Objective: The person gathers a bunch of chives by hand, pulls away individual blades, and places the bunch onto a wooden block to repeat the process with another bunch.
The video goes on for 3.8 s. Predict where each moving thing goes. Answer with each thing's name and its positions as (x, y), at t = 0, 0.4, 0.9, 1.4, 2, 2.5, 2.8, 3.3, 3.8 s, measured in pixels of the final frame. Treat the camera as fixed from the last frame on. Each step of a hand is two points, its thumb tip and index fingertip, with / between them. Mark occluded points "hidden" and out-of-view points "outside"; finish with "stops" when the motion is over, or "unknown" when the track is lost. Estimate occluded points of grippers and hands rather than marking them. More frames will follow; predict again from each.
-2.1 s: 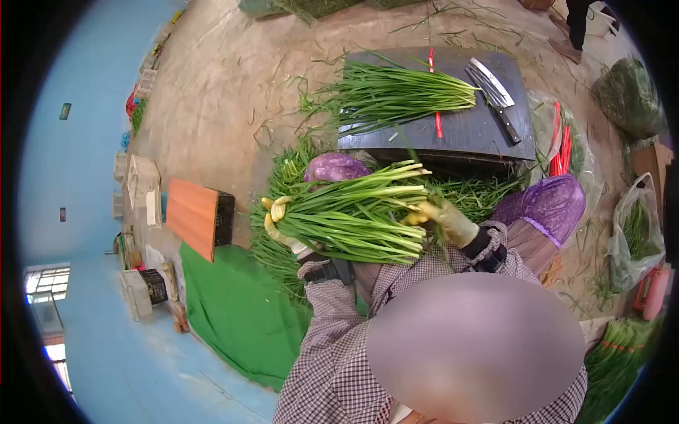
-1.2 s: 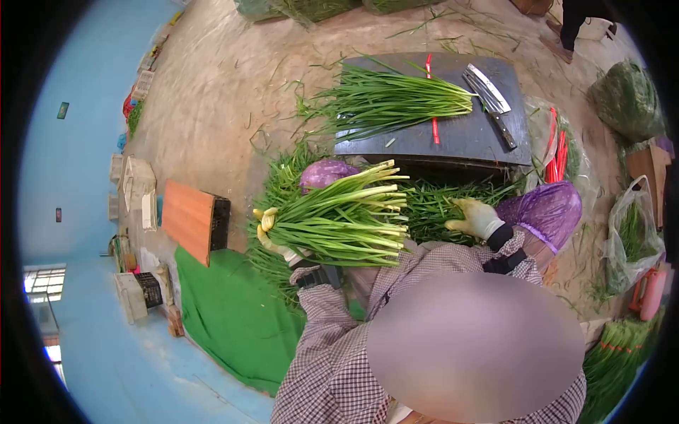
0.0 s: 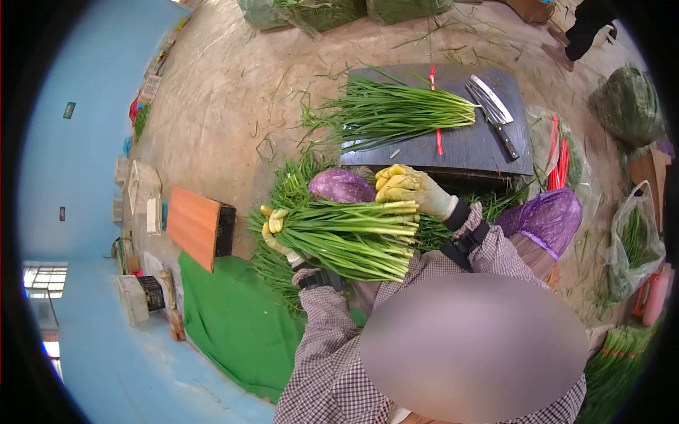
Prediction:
left hand: (267, 223)/(263, 208) (264, 229)/(259, 217) (261, 226)/(256, 211) (264, 226)/(260, 212) (262, 237)/(256, 224) (262, 231)/(254, 218) (260, 235)/(253, 224) (257, 226)/(248, 210) (258, 226)/(253, 210)
right hand: (390, 195)/(381, 190) (458, 213)/(459, 212) (398, 203)/(388, 198) (390, 228)/(384, 212) (431, 218)/(423, 219) (398, 227)/(389, 217) (443, 232)/(445, 234) (376, 231)/(371, 214) (403, 223)/(396, 222)

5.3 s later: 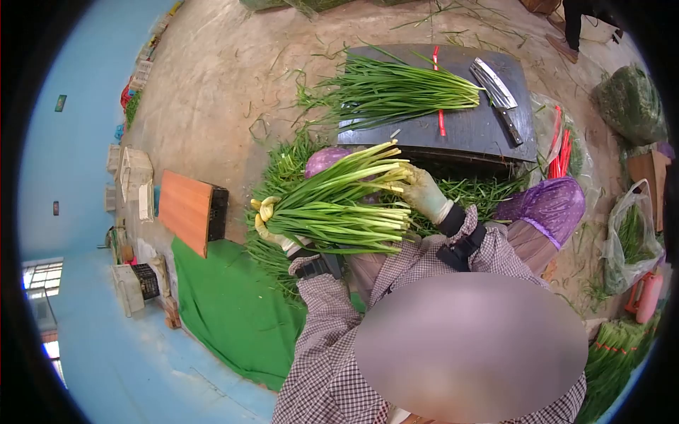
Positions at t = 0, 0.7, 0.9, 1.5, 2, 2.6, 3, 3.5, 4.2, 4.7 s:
bunch of green chives: (337, 207) (338, 208) (335, 206) (334, 196) (332, 192) (334, 188) (334, 187) (333, 186) (334, 186) (337, 180)
right hand: (387, 187)/(383, 179) (402, 194)/(398, 200) (458, 196)/(464, 196) (454, 201)/(449, 200) (496, 170)/(491, 180) (386, 176)/(378, 170) (453, 142)/(448, 154) (378, 194)/(382, 180) (476, 168)/(473, 169) (404, 185)/(406, 187)

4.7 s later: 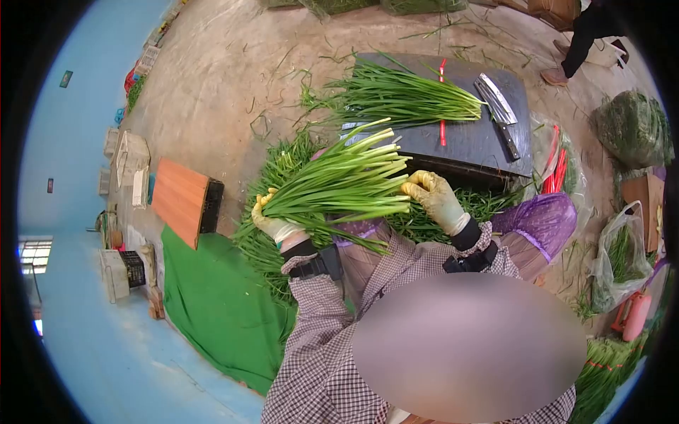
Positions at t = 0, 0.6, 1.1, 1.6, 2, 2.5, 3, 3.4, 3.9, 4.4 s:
left hand: (258, 201)/(261, 198) (257, 201)/(265, 199) (257, 206)/(263, 200) (259, 203)/(263, 199) (261, 204)/(269, 198) (260, 202)/(269, 196) (266, 200)/(274, 199) (261, 204)/(271, 199) (265, 202)/(274, 196) (267, 193)/(274, 186)
right hand: (404, 188)/(405, 191) (403, 189)/(404, 180) (473, 198)/(478, 193) (404, 177)/(398, 176) (436, 207)/(437, 190) (394, 196)/(386, 185) (411, 235)/(417, 215) (430, 219)/(426, 216) (393, 191)/(386, 177) (405, 188)/(398, 171)

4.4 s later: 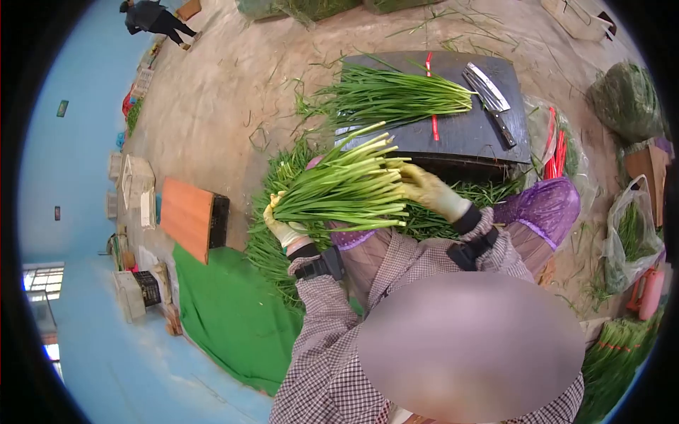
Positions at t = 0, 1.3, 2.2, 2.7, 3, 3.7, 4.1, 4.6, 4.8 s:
bunch of green chives: (339, 189) (326, 210) (329, 212) (330, 213) (329, 211) (338, 211) stops
left hand: (267, 205)/(273, 197) (250, 201)/(244, 184) (248, 205)/(240, 184) (254, 210)/(245, 194) (252, 209)/(246, 190) (265, 209)/(257, 193) (264, 214)/(255, 197) (257, 216)/(248, 198) (256, 217)/(247, 199)
right hand: (398, 188)/(390, 172) (373, 214)/(368, 206) (374, 219)/(372, 222) (398, 218)/(381, 206) (357, 209)/(354, 200) (385, 207)/(377, 199) (403, 211)/(397, 198) (393, 221)/(391, 214) (404, 219)/(397, 213)

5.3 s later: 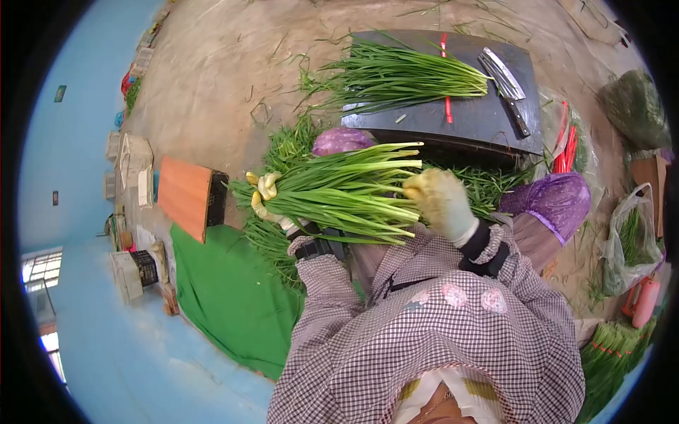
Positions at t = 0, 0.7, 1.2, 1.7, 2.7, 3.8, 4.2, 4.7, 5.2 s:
bunch of green chives: (339, 192) (338, 189) (343, 186) (344, 178) (349, 187) (340, 196) stops
left hand: (256, 193)/(248, 175) (249, 193)/(245, 175) (253, 196)/(253, 182) (256, 195)/(256, 181) (263, 190)/(261, 173) (254, 188)/(249, 169) (253, 189)/(246, 174) (252, 191)/(245, 174) (255, 195)/(248, 180)
right hand: (409, 191)/(413, 185) (410, 205)/(416, 200) (453, 224)/(457, 219) (412, 220)/(414, 213) (441, 169)/(445, 151) (456, 164)/(459, 157) (443, 173)/(442, 172) (383, 181)/(391, 171) (470, 183)/(475, 177)

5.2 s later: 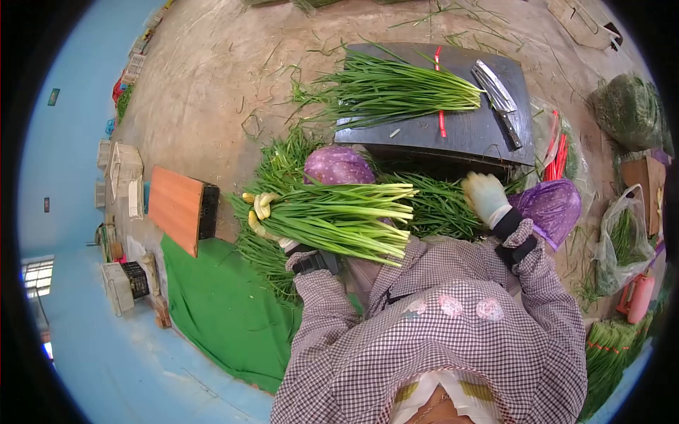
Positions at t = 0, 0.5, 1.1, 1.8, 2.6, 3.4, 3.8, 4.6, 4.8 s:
bunch of green chives: (335, 217) (336, 215) (335, 216) (335, 215) (338, 213) (341, 208) stops
left hand: (251, 212)/(244, 196) (252, 213)/(244, 199) (257, 213)/(249, 198) (261, 217)/(255, 203) (262, 211)/(262, 196) (248, 213)/(259, 216) (249, 216)/(255, 208) (250, 218)/(251, 203) (248, 215)/(246, 200)
right hand: (464, 195)/(468, 189) (414, 215)/(413, 214) (432, 187)/(430, 187) (461, 187)/(458, 190) (481, 157)/(494, 145) (426, 205)/(420, 199) (437, 197)/(436, 206) (437, 211)/(437, 219) (464, 202)/(455, 211)

